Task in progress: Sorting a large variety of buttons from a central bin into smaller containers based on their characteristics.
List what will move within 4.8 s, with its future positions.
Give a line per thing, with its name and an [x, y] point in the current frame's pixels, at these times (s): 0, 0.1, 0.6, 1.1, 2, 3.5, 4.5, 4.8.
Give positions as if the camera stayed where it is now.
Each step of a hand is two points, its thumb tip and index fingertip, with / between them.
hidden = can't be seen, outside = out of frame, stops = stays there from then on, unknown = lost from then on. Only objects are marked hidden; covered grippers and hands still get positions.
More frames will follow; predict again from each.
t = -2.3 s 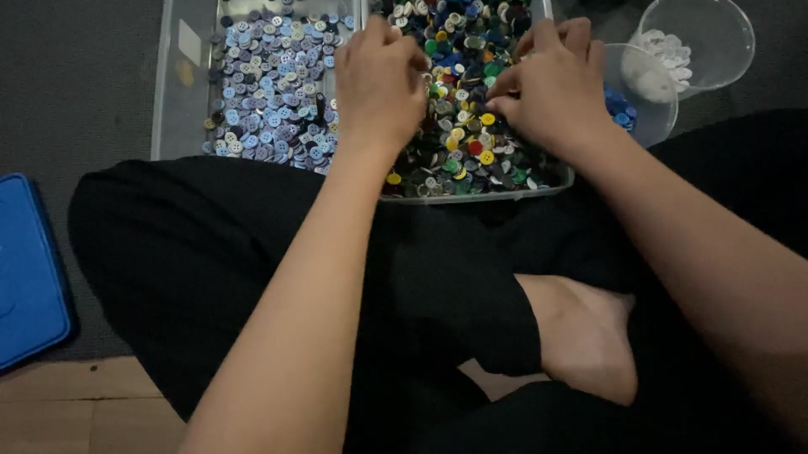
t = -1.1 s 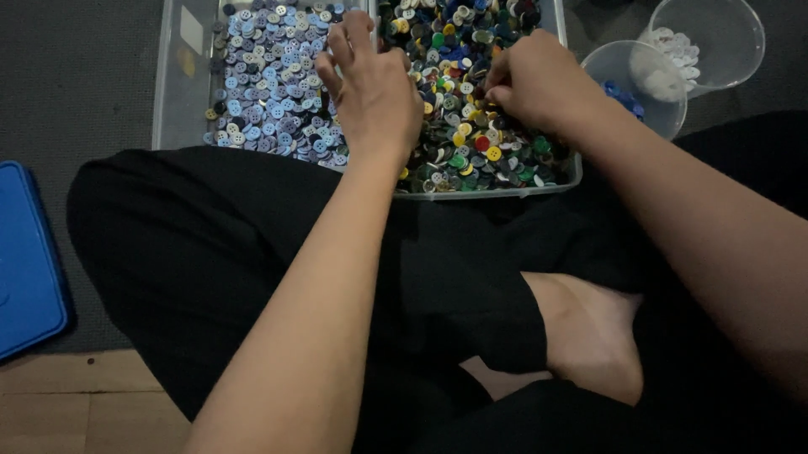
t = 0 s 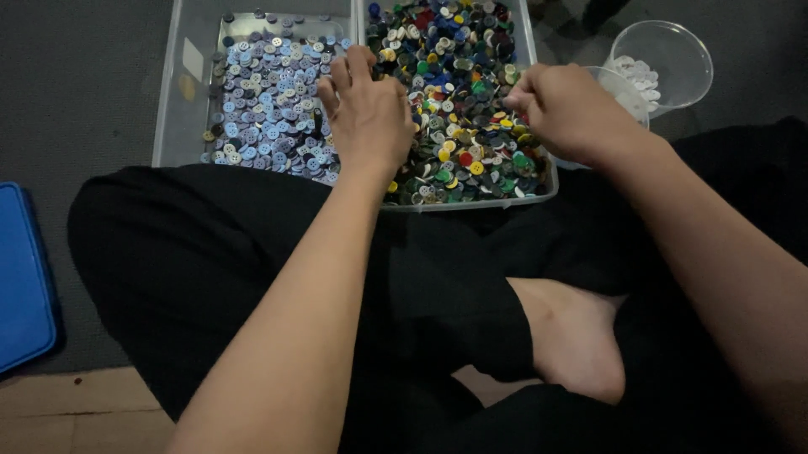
left hand: [398, 100]/[389, 106] [405, 99]/[399, 95] [436, 87]/[431, 82] [515, 99]/[511, 98] [480, 122]/[471, 129] [435, 132]/[447, 124] [441, 138]/[448, 136] [443, 139]/[446, 137]
right hand: [517, 101]/[520, 112] [518, 97]/[522, 108] [615, 96]/[622, 74] [568, 116]/[571, 97] [589, 113]/[597, 97] [492, 129]/[494, 122] [542, 134]/[533, 117] [545, 129]/[536, 112]

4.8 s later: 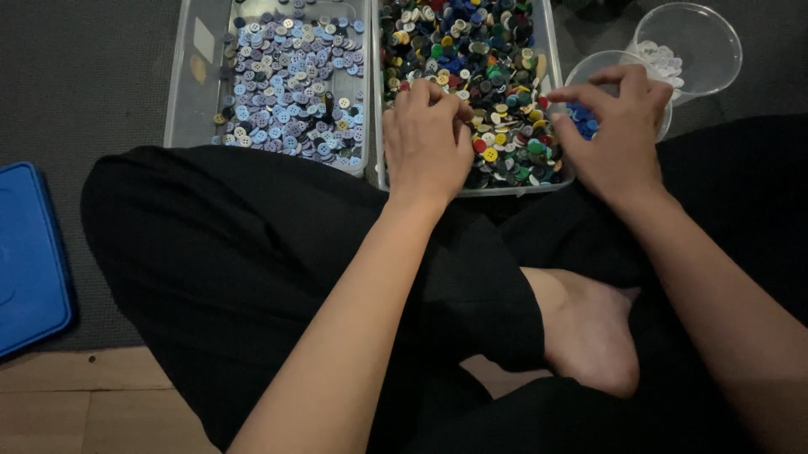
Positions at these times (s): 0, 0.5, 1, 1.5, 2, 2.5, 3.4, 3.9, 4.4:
blue button: hidden hidden hidden hidden hidden hidden hidden [490, 85] [541, 81]
left hand: [458, 125]/[462, 123] [459, 127]/[459, 125] [459, 125]/[460, 126] [488, 136]/[491, 126] [481, 122]/[472, 121] [404, 104]/[413, 90] [446, 102]/[446, 91] [448, 85]/[441, 89] [446, 116]/[446, 101]
right hand: [562, 116]/[553, 99] [524, 101]/[522, 84] [550, 145]/[554, 133] [545, 157]/[558, 145] [581, 107]/[591, 114] [559, 109]/[556, 97] [471, 116]/[476, 113] [496, 95]/[495, 94] [547, 89]/[554, 83]

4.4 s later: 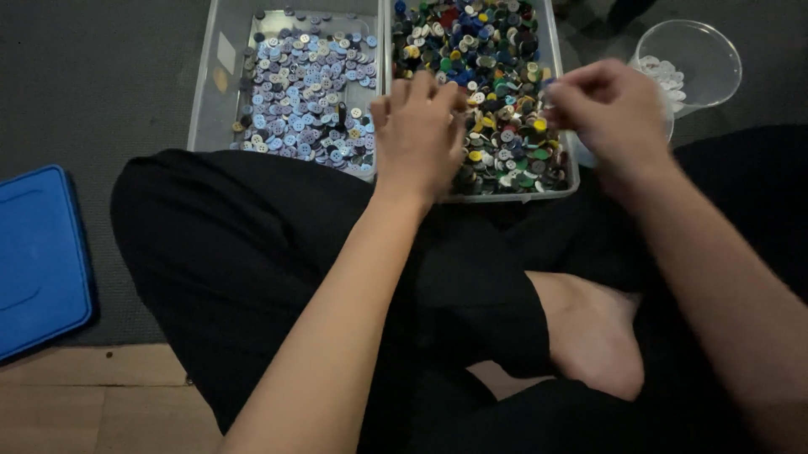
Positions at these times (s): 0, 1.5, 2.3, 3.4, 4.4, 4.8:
left hand: [457, 120]/[456, 105] [461, 134]/[458, 123] [507, 134]/[505, 136] [499, 107]/[509, 115] [491, 85]/[486, 76] [491, 73]/[485, 77]
right hand: [555, 94]/[561, 88] [546, 126]/[551, 121] [635, 92]/[644, 78] [517, 120]/[511, 103] [533, 67]/[536, 49] [524, 73]/[531, 69]

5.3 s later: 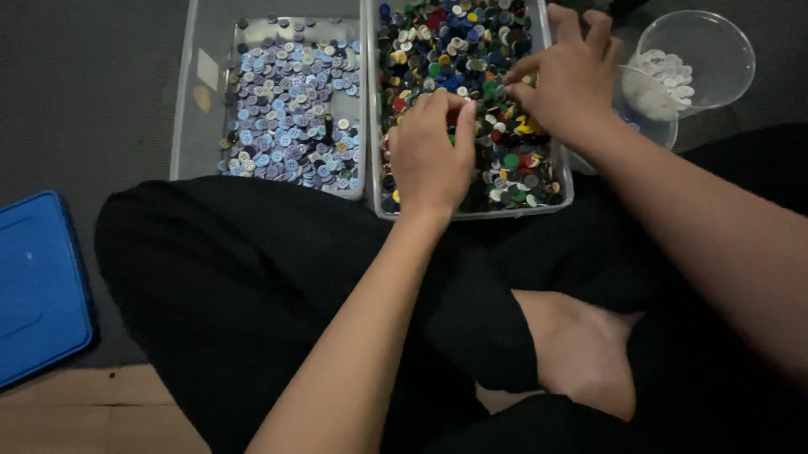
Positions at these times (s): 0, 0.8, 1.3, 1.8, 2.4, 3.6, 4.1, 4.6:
dark blue button: hidden hidden hidden hidden [484, 67] [674, 64] hidden hidden
left hand: [470, 108]/[461, 115] [574, 105]/[565, 105] [430, 96]/[426, 93] [434, 84]/[423, 80] [454, 83]/[456, 90] [590, 98]/[597, 93] [430, 123]/[434, 114] [450, 116]/[455, 115]
right hand: [520, 83]/[520, 74] [591, 116]/[593, 118] [540, 94]/[540, 77] [466, 82]/[461, 68] [476, 78]/[472, 74] [645, 84]/[661, 83] [630, 121]/[657, 116] [485, 151]/[480, 128]

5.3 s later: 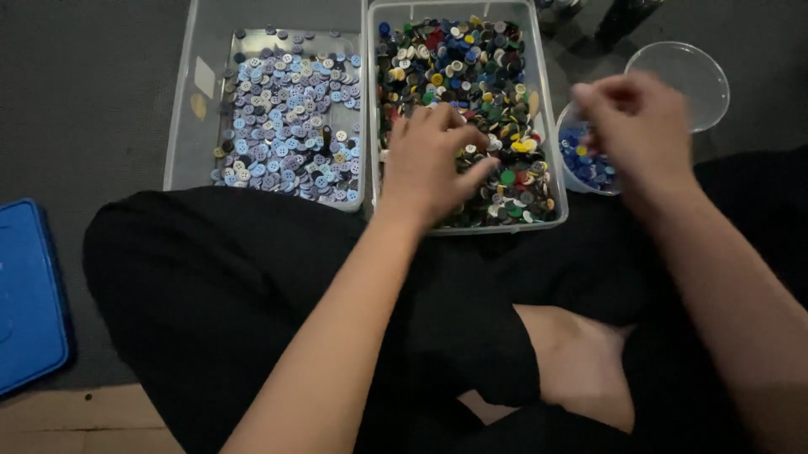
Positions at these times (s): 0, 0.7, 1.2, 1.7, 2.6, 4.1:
left hand: [491, 161]/[479, 153] [493, 174]/[484, 168] [494, 127]/[493, 146] [454, 149]/[451, 125] [466, 57]/[464, 67] [451, 144]/[450, 133]
right hand: [585, 96]/[588, 99] [583, 133]/[582, 118] [500, 140]/[494, 130] [599, 128]/[607, 116] [529, 78]/[531, 80] [616, 119]/[622, 139]

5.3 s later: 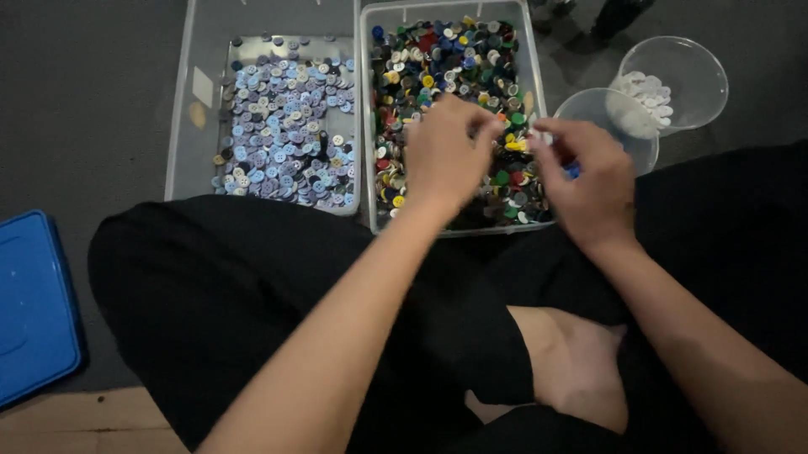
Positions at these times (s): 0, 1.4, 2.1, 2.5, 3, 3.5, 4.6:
handful of mixed buttons: hidden hidden hidden hidden [415, 25] [463, 125] hidden
left hand: [498, 127]/[492, 132] [459, 156]/[438, 136] [461, 156]/[441, 133] [429, 86]/[419, 53] [424, 22]/[403, 14] [480, 75]/[467, 95] [462, 191]/[453, 182]
right hand: [533, 145]/[535, 127] [458, 106]/[473, 101] [532, 79]/[532, 78] [573, 130]/[590, 131] [582, 119]/[579, 109] [570, 126]/[568, 119] [492, 193]/[488, 174]

